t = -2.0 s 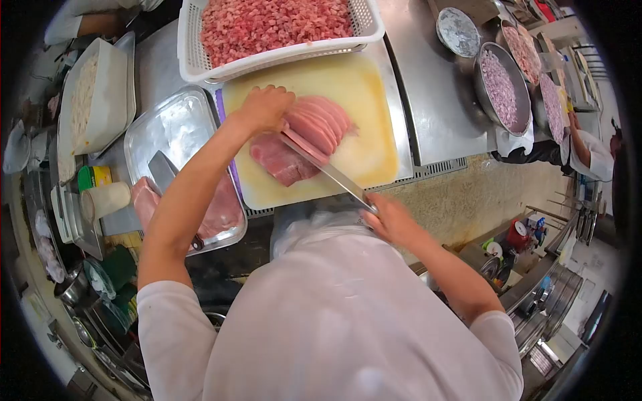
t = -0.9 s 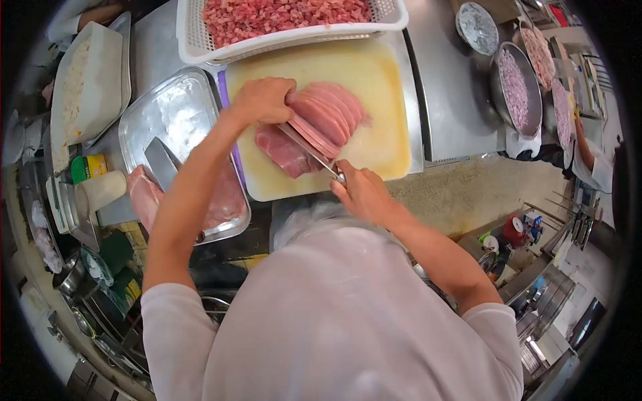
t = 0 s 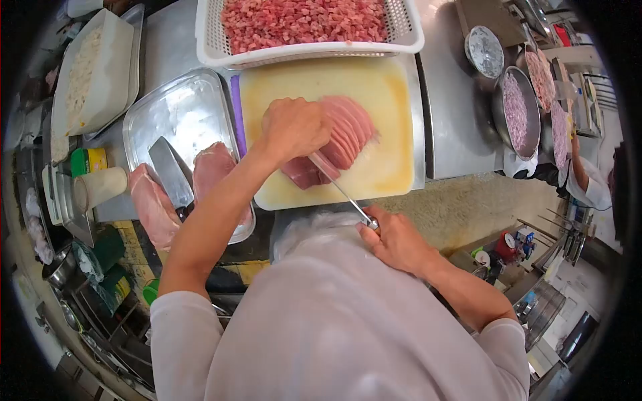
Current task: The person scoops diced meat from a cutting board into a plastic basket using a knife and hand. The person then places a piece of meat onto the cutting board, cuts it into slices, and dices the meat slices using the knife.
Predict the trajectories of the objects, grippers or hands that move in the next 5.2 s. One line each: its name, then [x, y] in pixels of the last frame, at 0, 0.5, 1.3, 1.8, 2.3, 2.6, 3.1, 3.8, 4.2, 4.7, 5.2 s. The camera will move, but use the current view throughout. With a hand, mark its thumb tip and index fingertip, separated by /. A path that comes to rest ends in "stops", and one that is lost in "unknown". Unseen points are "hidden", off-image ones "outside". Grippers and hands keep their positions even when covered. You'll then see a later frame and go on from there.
cleaver with wooden handle: [341, 190] [317, 165] [340, 194] [316, 168] [352, 199] [341, 201] [307, 169] [336, 200] [325, 191] [304, 160] [311, 156]
left hand: [321, 120]/[308, 123] [298, 128]/[292, 117] [329, 125]/[319, 123] [295, 103]/[287, 102] [302, 128]/[293, 117] [324, 111]/[313, 110] [288, 111]/[280, 111] [310, 110]/[299, 100] [306, 136]/[298, 134] [278, 104]/[274, 94] [315, 171]/[274, 153]
right hand: [362, 228]/[368, 212] [334, 196]/[342, 183] [364, 239]/[367, 223] [334, 197]/[341, 185] [379, 245]/[383, 231] [362, 241]/[367, 228] [325, 201]/[335, 188] [363, 252]/[368, 237] [346, 237]/[354, 228] [322, 197]/[330, 188] [344, 203]/[355, 206]

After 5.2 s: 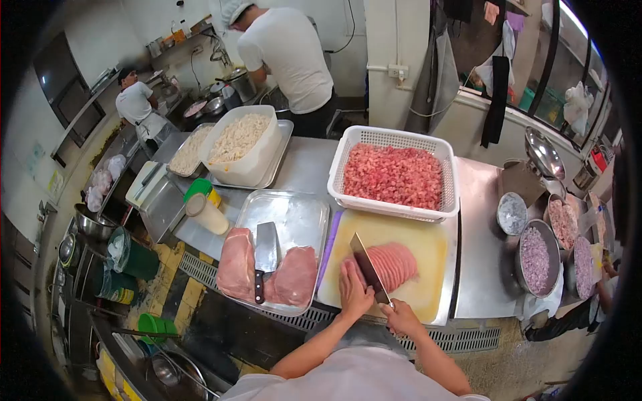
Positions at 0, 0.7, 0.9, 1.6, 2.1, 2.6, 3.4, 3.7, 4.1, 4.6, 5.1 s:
cleaver with wooden handle: [370, 271] [379, 287] [378, 287] [388, 277] [425, 294] [433, 290] [437, 292] [433, 289] [426, 287] stops
pink block of pork: [389, 267] [389, 267] [389, 267] [389, 267] [394, 268] [399, 266] [413, 275] [408, 274] stops
small pork end piece: [350, 275] [339, 270] [336, 269] [293, 225] stops
left hand: [368, 285]/[349, 262] [335, 282]/[331, 261] [332, 268]/[326, 252] [345, 260]/[346, 248] [389, 282]/[370, 262] [384, 276]/[361, 258] [397, 274]/[379, 254] [391, 270]/[376, 247] [387, 266]/[370, 244] [381, 267]/[367, 244] [379, 265]/[372, 242]
right hand: [381, 307]/[387, 315] [392, 320]/[396, 328] [391, 320]/[393, 321] [388, 324]/[389, 321] [415, 328]/[418, 325] [427, 325]/[423, 330] [425, 322]/[424, 325] [420, 319]/[421, 322] [412, 317]/[416, 318] stops

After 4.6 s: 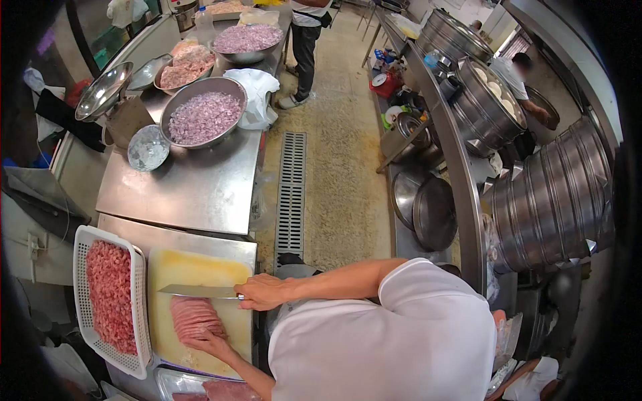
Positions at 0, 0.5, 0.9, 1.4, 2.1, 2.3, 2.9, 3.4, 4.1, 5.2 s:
cleaver with wooden handle: [207, 293] [207, 290] [216, 287] [200, 288] [197, 303] [201, 308] [202, 314] [199, 290] [211, 271] [207, 272]
pink block of pork: [197, 319] [196, 316] [194, 310] [183, 311] [188, 310] [188, 308] [188, 308] [188, 308] [195, 299] [200, 305]
stack of pork slices: hidden hidden [189, 351] [173, 349] stops
stack of pork slices: hidden hidden hidden hidden hidden [201, 330] [207, 348] [210, 352] [220, 356] [220, 356]
left hand: [199, 326]/[182, 338] [198, 327]/[177, 335] [179, 352]/[169, 353] [195, 311]/[173, 321] [199, 323]/[173, 329] [198, 331]/[175, 335] [215, 346]/[193, 347] [223, 348]/[196, 345] [205, 310]/[188, 286] [206, 314]/[190, 300]
right hand: [243, 307]/[247, 295] [242, 304]/[248, 293] [244, 295]/[247, 287] [238, 298]/[245, 289] [242, 310]/[246, 304] [241, 314]/[245, 309] [244, 319]/[246, 312] [241, 303]/[242, 295] [242, 289]/[250, 284] [240, 289]/[249, 283]

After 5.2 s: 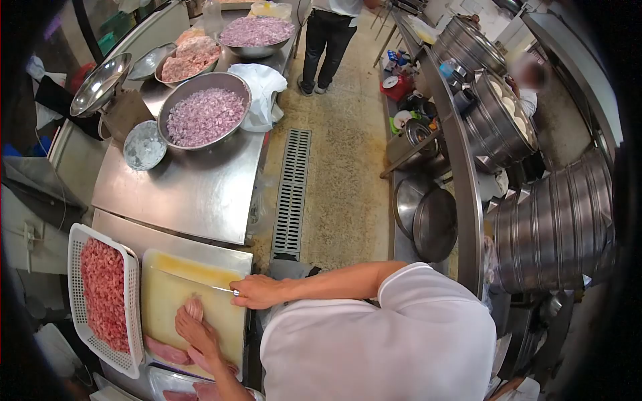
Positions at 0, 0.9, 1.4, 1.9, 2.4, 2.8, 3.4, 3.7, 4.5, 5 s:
cleaver with wooden handle: [201, 283] [200, 313] [194, 314] [191, 312] [194, 313] [196, 314] [193, 311] [192, 314] [182, 319] [174, 323]
pink block of pork: [193, 312] [200, 328] [194, 317] stops
left hand: [199, 321]/[183, 306] [202, 318]/[184, 321] [207, 324]/[194, 326] [201, 320]/[187, 321] [198, 321]/[188, 319] [212, 315]/[190, 317] [194, 323]/[188, 321] stops
right hand: [233, 302]/[242, 296] [239, 320]/[233, 309] [227, 319]/[229, 309] [228, 316]/[224, 306] [229, 318]/[224, 307] [229, 318]/[224, 307] [227, 317]/[234, 308] [228, 319]/[232, 309] [214, 326]/[219, 314] [205, 329]/[210, 317]

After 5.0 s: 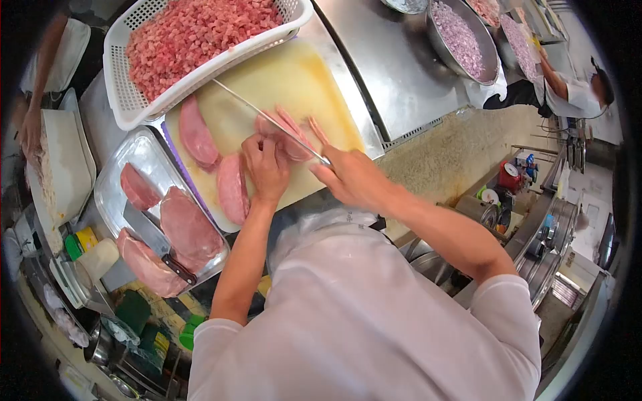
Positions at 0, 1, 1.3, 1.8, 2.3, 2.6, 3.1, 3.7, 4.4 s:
cleaver with wooden handle: [276, 124] [276, 133] [283, 147] [271, 135] [289, 153] [274, 148] [264, 127] [306, 116] [305, 122]
left hand: [279, 147]/[276, 137] [273, 150]/[274, 143] [276, 153]/[274, 150] [276, 151]/[274, 147] [276, 156]/[274, 153] [274, 157]/[273, 156] [276, 151]/[275, 150] [274, 131]/[256, 120] [286, 130]/[262, 102]
right hand: [314, 169]/[325, 163] [310, 171]/[323, 166] [323, 187]/[338, 185] [308, 175]/[316, 166] [332, 196]/[348, 193] [318, 185]/[334, 180] [308, 161]/[315, 152] [330, 166]/[337, 158] [290, 179]/[295, 179]

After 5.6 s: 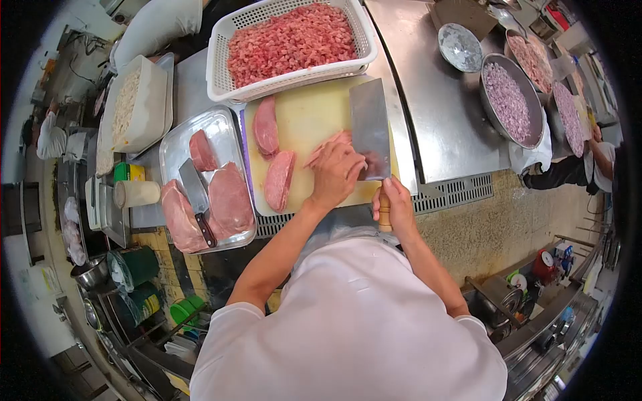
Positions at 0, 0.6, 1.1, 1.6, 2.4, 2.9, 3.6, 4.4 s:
cleaver with wooden handle: [372, 135] [364, 140] [362, 138] [345, 126] [350, 124] [360, 142] [340, 129] [344, 134]
left hand: [361, 164]/[361, 160] [347, 164]/[337, 132] [341, 142]/[342, 135] [343, 142]/[342, 133] [345, 149]/[339, 133] [341, 143]/[332, 131] [338, 147]/[336, 137] [350, 152]/[335, 136]
right hand: [385, 178]/[377, 187] [380, 186]/[383, 178] [384, 173]/[388, 169] [371, 159]/[376, 158] [370, 157]/[373, 159] [391, 182]/[397, 179] [363, 163]/[370, 167] [366, 175]/[375, 181]

